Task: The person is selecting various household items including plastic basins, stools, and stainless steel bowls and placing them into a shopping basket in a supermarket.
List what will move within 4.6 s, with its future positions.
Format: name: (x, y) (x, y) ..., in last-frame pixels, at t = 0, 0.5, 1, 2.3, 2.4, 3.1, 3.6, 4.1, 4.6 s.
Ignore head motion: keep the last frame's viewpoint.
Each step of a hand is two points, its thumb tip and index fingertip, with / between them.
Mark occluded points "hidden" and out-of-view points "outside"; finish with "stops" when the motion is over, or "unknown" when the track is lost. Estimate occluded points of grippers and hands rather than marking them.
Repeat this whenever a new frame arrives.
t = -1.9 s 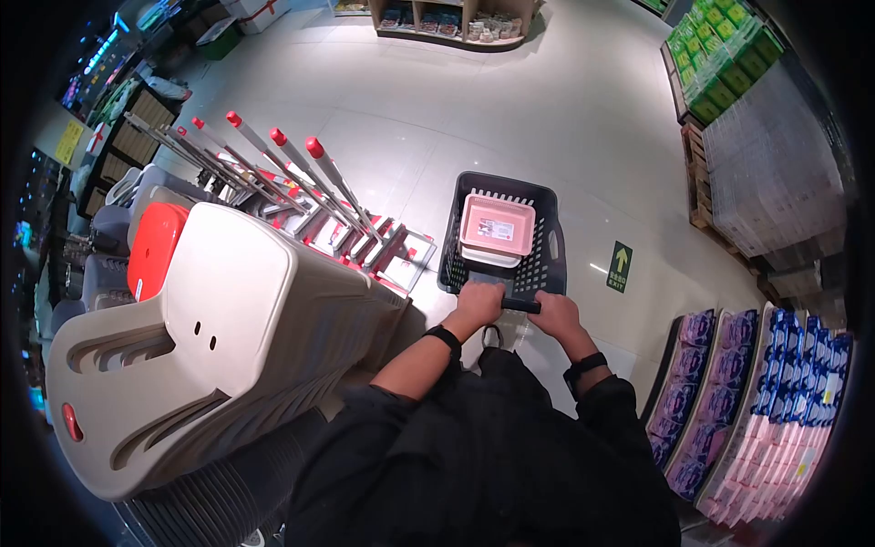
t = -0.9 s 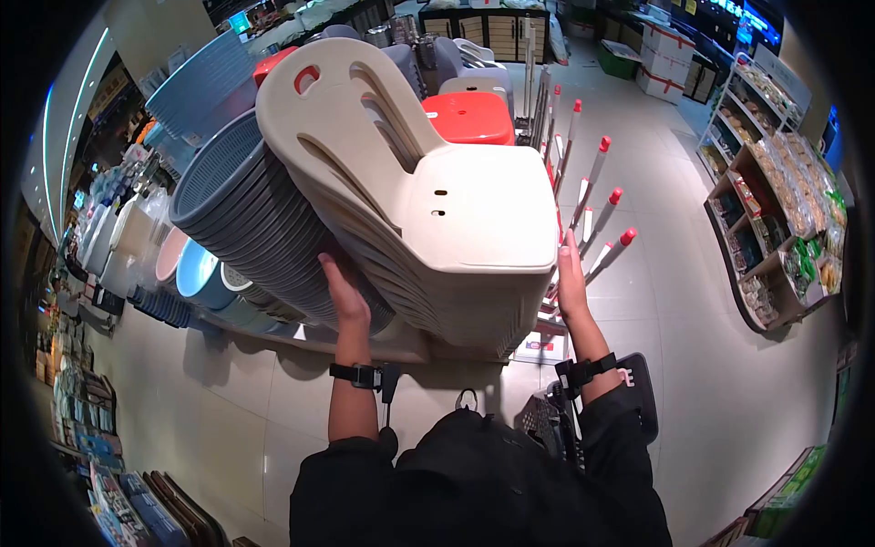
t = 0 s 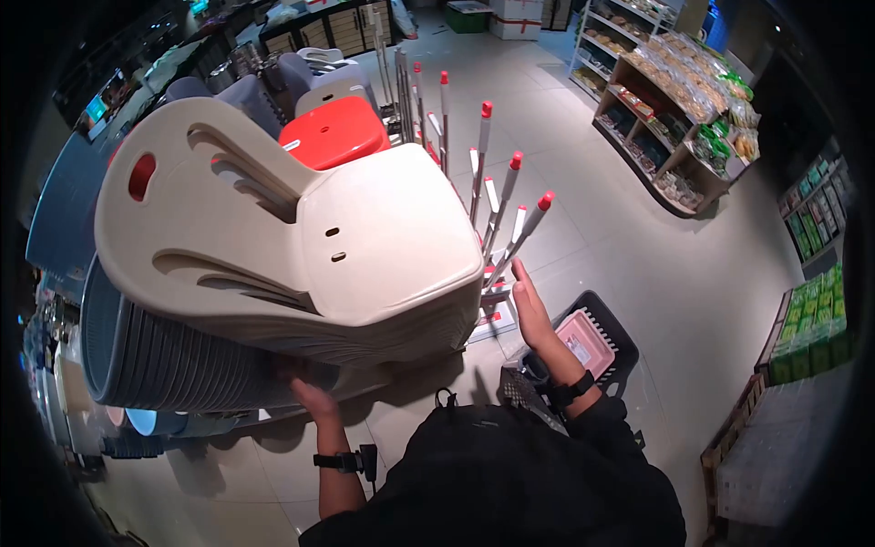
black wheeled shopping basket with basins: (581, 358) (594, 363) (612, 347) (616, 252) (615, 247) (603, 217) (593, 200) (581, 186) (566, 168)
left hand: (285, 369)/(280, 346) (516, 353)/(510, 344) (598, 399)/(576, 390) (635, 292)/(621, 286) (633, 285)/(621, 277) (631, 250)/(622, 247) (627, 226)/(618, 223) (610, 202)/(605, 197) (609, 181)/(597, 180)
right hand: (517, 280)/(517, 258) (574, 438)/(580, 424) (606, 415)/(609, 409) (654, 292)/(655, 285) (654, 283)/(655, 279) (647, 247)/(647, 242) (641, 221)/(640, 217) (629, 197)/(629, 195) (617, 171)/(618, 170)

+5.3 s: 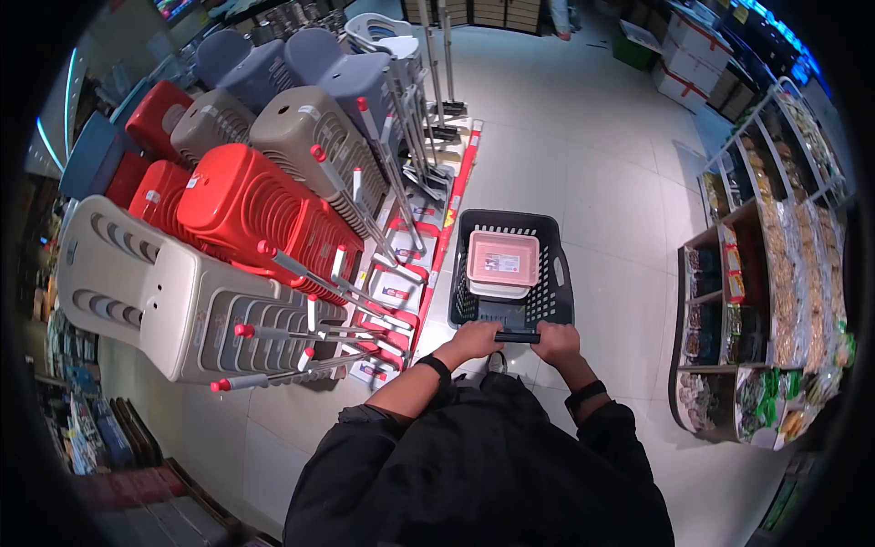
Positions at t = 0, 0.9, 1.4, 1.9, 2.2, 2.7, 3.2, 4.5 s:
black wheeled shopping basket with basins: (510, 273) (482, 245) (482, 245) (482, 245) (482, 245) (482, 245) (482, 245) (501, 217)
left hand: (502, 342)/(498, 329) (282, 384)/(277, 393) (289, 358)/(300, 364) (286, 357)/(290, 365) (304, 374)/(308, 383) (301, 327)/(308, 337) (308, 351)/(297, 352) (489, 264)/(486, 257)
right hand: (537, 336)/(542, 329) (339, 350)/(327, 325) (315, 363)/(316, 350) (304, 344)/(312, 332) (312, 312)/(302, 305) (320, 310)/(319, 308) (411, 286)/(405, 263) (512, 264)/(519, 256)

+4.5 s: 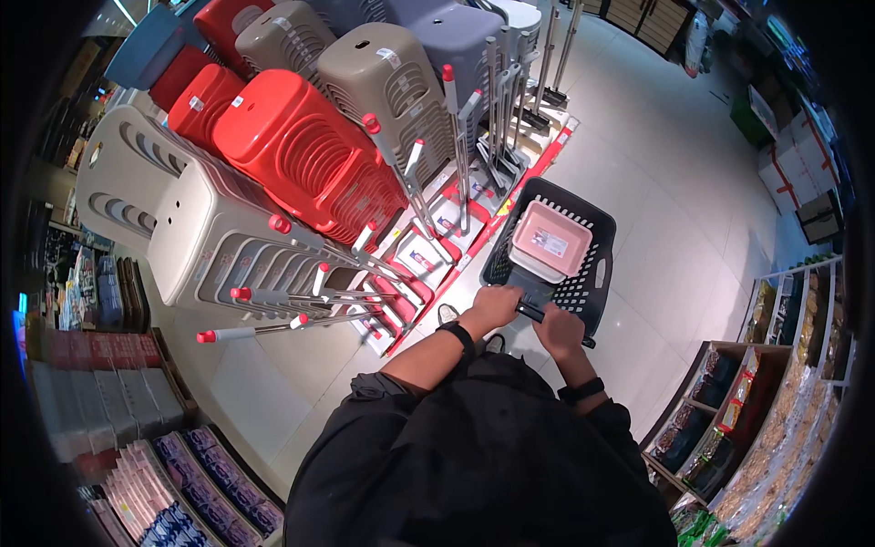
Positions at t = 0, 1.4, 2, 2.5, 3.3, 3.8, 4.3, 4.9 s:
black wheeled shopping basket with basins: (550, 256) (514, 184) (514, 184) (571, 222) (592, 207) (563, 181) (562, 157) (562, 157)
left hand: (514, 306)/(514, 296) (340, 241)/(347, 256) (372, 269)/(357, 267) (517, 243)/(517, 218) (573, 263)/(569, 249) (478, 181)/(473, 180) (402, 150)/(391, 156) (404, 163)/(400, 176)
right hand: (536, 318)/(546, 313) (372, 232)/(375, 232) (418, 226)/(414, 201) (562, 302)/(575, 297) (597, 277)/(604, 274) (555, 216)/(561, 197) (426, 163)/(413, 141) (421, 163)/(417, 160)

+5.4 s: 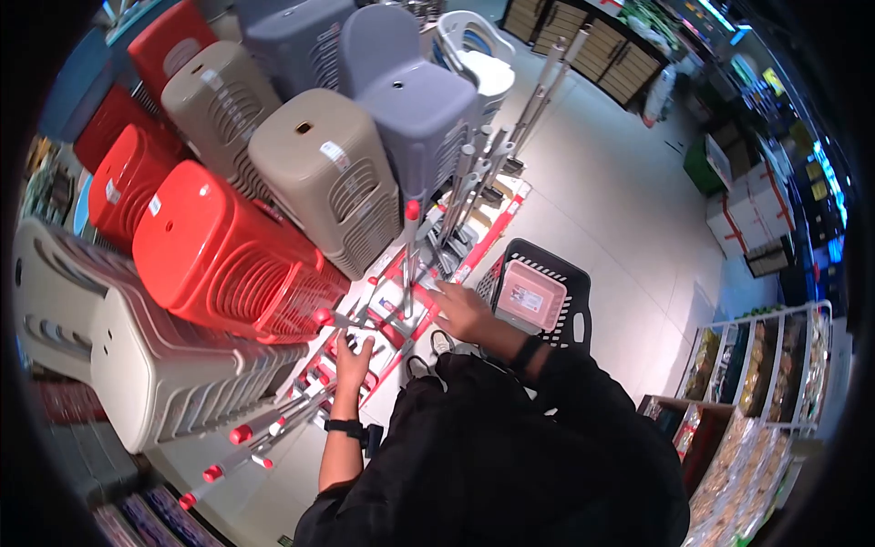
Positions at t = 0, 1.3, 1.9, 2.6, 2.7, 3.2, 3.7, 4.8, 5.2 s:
black wheeled shopping basket with basins: (539, 298) (568, 307) (570, 275) (574, 254) (576, 250) (564, 232) stops
sponge mop with red-tipped handle: (409, 260) (409, 260) (409, 260) (409, 260) (409, 260) (409, 260) (410, 246) (424, 242) (414, 250)
left hand: (370, 334)/(346, 324) (548, 371)/(543, 361) (556, 323)/(552, 316) (563, 295)/(564, 288) (566, 294)/(563, 283) (500, 262)/(483, 256) (427, 224)/(398, 221) (421, 230)/(411, 239) (459, 265)/(432, 258)
right hand: (438, 314)/(431, 287) (569, 380)/(579, 373) (574, 336)/(582, 335) (586, 309)/(592, 310) (584, 306)/(593, 307) (551, 241)/(546, 225) (455, 235)/(438, 207) (430, 234)/(426, 228) (546, 230)/(549, 203)

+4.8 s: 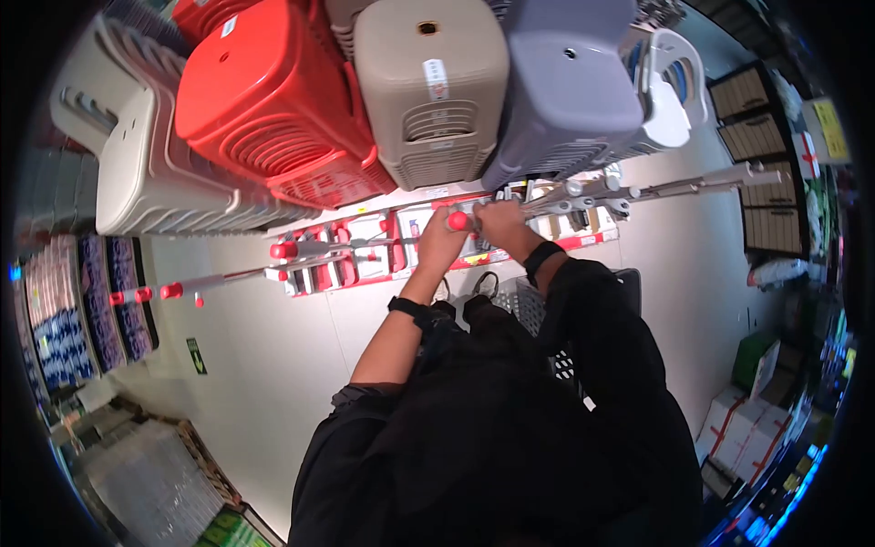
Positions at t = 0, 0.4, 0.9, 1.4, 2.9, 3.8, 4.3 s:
black wheeled shopping basket with basins: (602, 301) (602, 301) (605, 345) (618, 342) (647, 288) stops
sponge mop with red-tipped handle: (472, 223) (454, 223) stops
mop with gray handle: (540, 202) (540, 202) (540, 202) (540, 202) (540, 202) (528, 221) (545, 218)
left hand: (471, 217)/(456, 215) (477, 277)/(462, 247) (566, 381)/(592, 365) (593, 358)/(601, 361) (556, 209)/(523, 188) (557, 213)/(551, 213) (566, 213)/(560, 204)
right hand: (481, 223)/(483, 213) (578, 322)/(604, 304) (564, 397)/(569, 403) (586, 388)/(589, 392) (591, 246)/(593, 219) (540, 221)/(541, 215) (549, 216)/(546, 212)

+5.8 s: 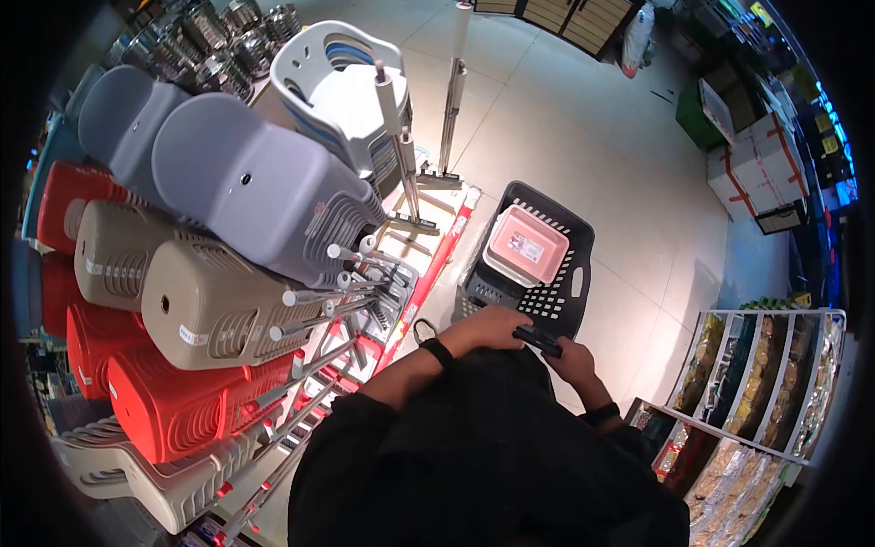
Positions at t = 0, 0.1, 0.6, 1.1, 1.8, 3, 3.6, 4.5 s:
black wheeled shopping basket with basins: (528, 263) (533, 261) (547, 239) (510, 216) (510, 216) (510, 216) (510, 216) (549, 228)
left hand: (522, 341)/(530, 317) (516, 342)/(520, 326) (533, 314)/(531, 298) (351, 309)/(341, 309) (330, 279)/(328, 286) (359, 299)/(331, 299) (360, 246)/(352, 251) (511, 263)/(506, 247)
right hand: (544, 354)/(557, 347) (546, 350)/(557, 343) (565, 319)/(575, 312) (467, 283)/(463, 259) (360, 283)/(350, 275) (394, 258)/(380, 236) (372, 251)/(368, 244) (560, 314)/(570, 294)

